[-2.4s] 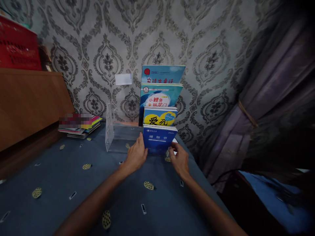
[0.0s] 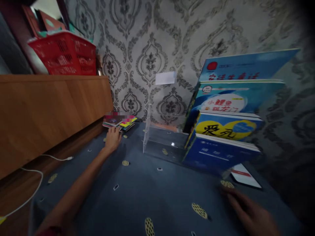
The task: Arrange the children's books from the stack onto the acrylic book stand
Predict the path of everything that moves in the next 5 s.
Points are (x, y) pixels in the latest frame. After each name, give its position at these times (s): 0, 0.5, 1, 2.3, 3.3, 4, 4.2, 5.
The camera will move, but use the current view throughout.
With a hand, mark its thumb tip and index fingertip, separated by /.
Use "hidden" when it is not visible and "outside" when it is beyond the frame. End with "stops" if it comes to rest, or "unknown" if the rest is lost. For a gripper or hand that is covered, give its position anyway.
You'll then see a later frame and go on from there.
blue-purple paperback with gold title and dark back cover: (115, 119) (115, 117) hidden (137, 191) (203, 215) (208, 220) (209, 221) (216, 225)
left hand: (120, 134)/(121, 129) (121, 126)/(117, 123) unknown

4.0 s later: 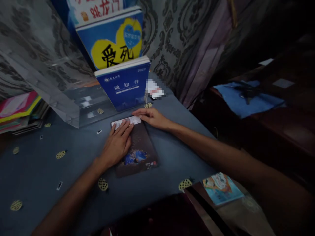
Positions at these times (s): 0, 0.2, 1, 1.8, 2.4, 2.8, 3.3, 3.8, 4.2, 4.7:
blue-purple paperback with gold title and dark back cover: (134, 146) (134, 145) (135, 146) (134, 174) (109, 164) (118, 143) (125, 141) (127, 139) stops
left hand: (128, 137)/(134, 124) (132, 142)/(144, 131) (147, 172)/(158, 162) (165, 205)/(172, 185) (97, 159)/(98, 155) (103, 110)/(105, 112) (112, 130)/(113, 123) stops
right hand: (138, 117)/(131, 115) (138, 118)/(130, 116) (139, 120)/(129, 117) (139, 152)/(127, 143) (150, 152)/(136, 153) (139, 148)/(146, 147) (139, 142)/(150, 144) (114, 133)/(104, 123) (131, 119)/(122, 116) (135, 112)/(127, 110)

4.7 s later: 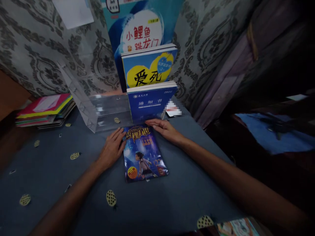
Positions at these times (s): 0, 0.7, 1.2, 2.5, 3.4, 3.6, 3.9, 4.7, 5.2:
blue-purple paperback with gold title and dark back cover: (144, 151) (142, 152) (143, 151) (140, 151) (142, 152) (150, 160) stops
left hand: (125, 140)/(127, 133) (153, 154)/(161, 148) (154, 170)/(167, 168) (122, 139)/(127, 133) (123, 140)/(127, 135) (125, 141)/(127, 140) (137, 139)/(138, 136) (144, 133)/(150, 129) (145, 136)/(150, 131)
right hand: (152, 126)/(144, 123) (152, 128)/(143, 124) (151, 130)/(143, 125) (127, 168)/(121, 161) (152, 160)/(145, 151) (159, 150)/(149, 147) (160, 141)/(150, 140) (157, 135)/(146, 132) (158, 140)/(148, 138)

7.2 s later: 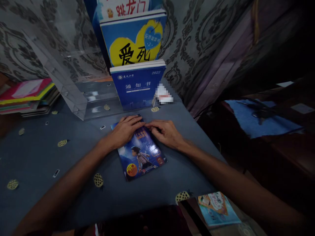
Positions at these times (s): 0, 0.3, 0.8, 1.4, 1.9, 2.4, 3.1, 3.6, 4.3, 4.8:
blue-purple paperback with gold title and dark back cover: (138, 146) (138, 146) (138, 146) (139, 147) (136, 148) (126, 145) (125, 145) stops
left hand: (136, 127)/(146, 124) (136, 128)/(145, 124) (134, 131)/(146, 126) (132, 129)/(140, 124) (138, 129)/(144, 124) (139, 128)/(147, 122) (133, 129)/(139, 122) (128, 127)/(132, 120) (132, 141)/(143, 138) (132, 149)/(142, 145)
right hand: (152, 128)/(142, 128) (152, 128)/(142, 128) (155, 133)/(144, 129) (155, 134)/(145, 132) (153, 138)/(143, 136) (147, 150)/(138, 149) (148, 142)/(139, 141) (141, 126)/(135, 120) (141, 127)/(135, 119) (140, 130)/(136, 119)

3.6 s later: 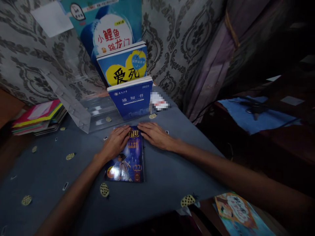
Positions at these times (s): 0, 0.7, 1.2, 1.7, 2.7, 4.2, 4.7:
blue-purple paperback with gold title and dark back cover: (127, 153) (126, 152) (126, 153) (125, 153) (126, 146) (129, 149) (131, 157)
left hand: (129, 136)/(132, 129) (133, 149)/(143, 145) (133, 157)/(143, 152) (135, 181)/(143, 169) (128, 178)/(136, 167) (110, 186)/(120, 174) (126, 163)/(124, 157)
right hand: (140, 134)/(135, 128) (141, 135)/(135, 128) (140, 138)/(136, 128) (140, 139)/(134, 133) (143, 163)/(134, 138) (125, 135)/(121, 129) (147, 133)/(140, 133)

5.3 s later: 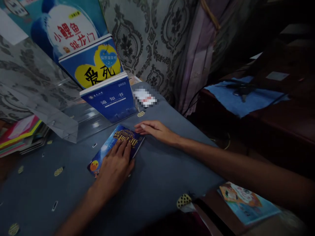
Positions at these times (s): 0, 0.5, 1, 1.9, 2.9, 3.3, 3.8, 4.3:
blue-purple paperback with gold title and dark back cover: (117, 153) (115, 152) (116, 152) (114, 155) (121, 148) (121, 148) (122, 148) (124, 150)
left hand: (130, 157)/(130, 143) (130, 155)/(130, 148) (128, 152)/(130, 149) (130, 161)/(131, 148) (133, 172)/(133, 155) (132, 168)/(133, 158) (131, 166)/(133, 158) (119, 148)/(116, 136)
right hand: (137, 126)/(132, 128) (141, 125)/(135, 126) (142, 122)/(137, 124) (139, 132)/(133, 133) (126, 131)/(120, 127) (131, 141)/(123, 136) (132, 147)/(124, 136) (122, 143)/(116, 131)

